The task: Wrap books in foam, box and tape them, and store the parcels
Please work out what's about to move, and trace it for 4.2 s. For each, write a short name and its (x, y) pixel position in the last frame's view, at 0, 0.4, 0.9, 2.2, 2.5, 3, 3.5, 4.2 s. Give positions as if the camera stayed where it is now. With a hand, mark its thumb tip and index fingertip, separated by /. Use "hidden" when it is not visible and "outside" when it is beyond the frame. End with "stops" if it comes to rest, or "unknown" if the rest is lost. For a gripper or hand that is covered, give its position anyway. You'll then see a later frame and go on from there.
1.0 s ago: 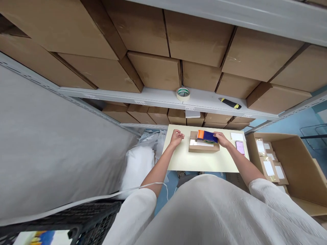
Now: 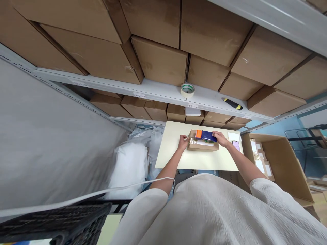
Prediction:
orange and blue tape dispenser: (205, 135) (205, 136) (203, 137) (226, 143) (223, 143) (223, 143) (223, 144) (214, 142)
small cardboard box: (203, 143) (204, 143) (203, 144) (205, 141) (205, 141) (200, 140) (196, 141) (196, 141)
left hand: (189, 138)/(185, 137) (190, 139)/(190, 136) (194, 144)/(195, 135) (194, 143)/(195, 132) (197, 146)/(200, 134) (207, 151)/(214, 134) (202, 152)/(210, 135) (204, 154)/(211, 135)
right hand: (212, 135)/(211, 137) (212, 136)/(211, 137) (210, 137)/(206, 134) (230, 145)/(228, 140) (228, 146)/(226, 141) (228, 146)/(226, 140) (228, 147)/(226, 142) (219, 144)/(215, 139)

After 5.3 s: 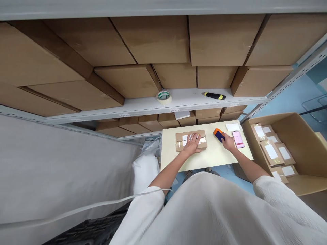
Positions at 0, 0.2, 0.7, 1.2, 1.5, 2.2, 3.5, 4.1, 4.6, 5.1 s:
orange and blue tape dispenser: (219, 135) (218, 135) (191, 99) (187, 97) stops
left hand: (201, 151)/(201, 135) (198, 151)/(198, 136) (191, 150)/(191, 139) (191, 150)/(191, 139) (194, 147)/(194, 139) (220, 143)/(224, 139) (231, 135)/(232, 131) (237, 125)/(236, 122) (235, 125)/(234, 122) (230, 125)/(232, 123)
right hand: (223, 139)/(221, 133) (222, 139)/(220, 134) (198, 108)/(194, 101) (194, 103)/(190, 96) (207, 128)/(205, 124) (244, 138)/(242, 136) (240, 127)/(238, 127) (241, 124)/(240, 121) (238, 124)/(237, 122) (243, 123)/(238, 124)

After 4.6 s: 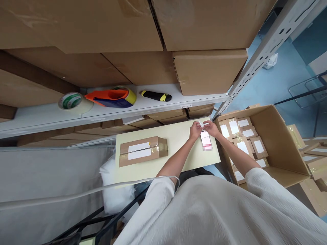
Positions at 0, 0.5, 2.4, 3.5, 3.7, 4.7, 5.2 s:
white adhesive label: (203, 125) (202, 126) (167, 136) (144, 150) stops
left hand: (201, 128)/(200, 124) (196, 129)/(196, 127) (156, 143)/(157, 136) (128, 157)/(125, 154) (128, 158)/(126, 155) (134, 161)/(137, 149) (132, 163)/(124, 151)
right hand: (203, 128)/(203, 124) (211, 125)/(207, 125) (175, 139)/(176, 138) (149, 150)/(147, 144) (150, 149)/(149, 143) (139, 164)/(143, 148) (149, 155)/(156, 143)

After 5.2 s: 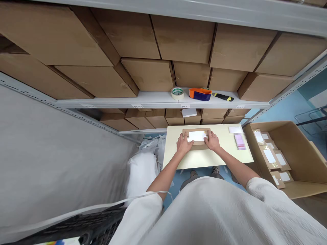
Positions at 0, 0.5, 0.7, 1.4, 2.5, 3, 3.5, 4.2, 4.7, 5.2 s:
small cardboard box: (197, 137) (205, 136) (215, 136) (278, 152) (291, 141) (274, 135) (267, 133) (275, 132) (271, 133) (267, 133)
white adhesive label: (197, 136) (205, 136) (215, 136) (276, 152) (291, 141) (274, 135) (267, 133) (275, 132) (271, 133) (267, 133)
left hand: (193, 141)/(186, 133) (205, 144)/(196, 131) (214, 144)/(206, 130) (272, 157)/(270, 143) (283, 138)/(288, 133) (269, 133)/(271, 128) (259, 140)/(263, 138) (267, 141)/(270, 138) (265, 143)/(268, 140) (261, 143)/(266, 140)
right hand: (205, 137)/(208, 131) (211, 139)/(216, 132) (221, 140)/(226, 133) (285, 161)/(291, 155) (295, 151)/(298, 149) unknown

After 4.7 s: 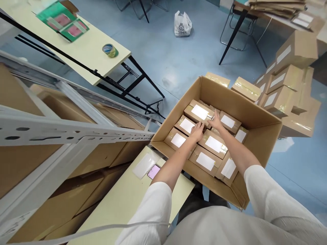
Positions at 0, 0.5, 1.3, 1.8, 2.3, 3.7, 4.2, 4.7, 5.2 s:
left hand: (202, 134)/(204, 123) (199, 136)/(203, 124) (203, 138)/(204, 126) (203, 158)/(201, 144) (178, 218)/(171, 198) outside outside outside outside

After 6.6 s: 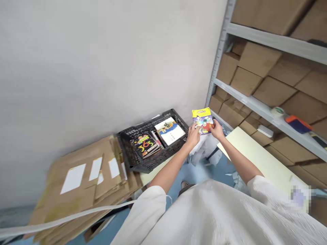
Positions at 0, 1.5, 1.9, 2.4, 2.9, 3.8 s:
yellow and blue cartoon book: (203, 120) (243, 143) (242, 144) (245, 141) (236, 140) (248, 142)
left hand: (198, 134)/(202, 128) (237, 145)/(239, 144) (236, 149)/(239, 147) (243, 143)/(243, 143) (234, 140)/(234, 137) (246, 141)/(245, 142)
right hand: (209, 127)/(212, 120) (247, 150)/(249, 150) (245, 150)/(245, 150) (245, 143)/(248, 145) (241, 145)/(241, 145) (249, 143)/(250, 145)

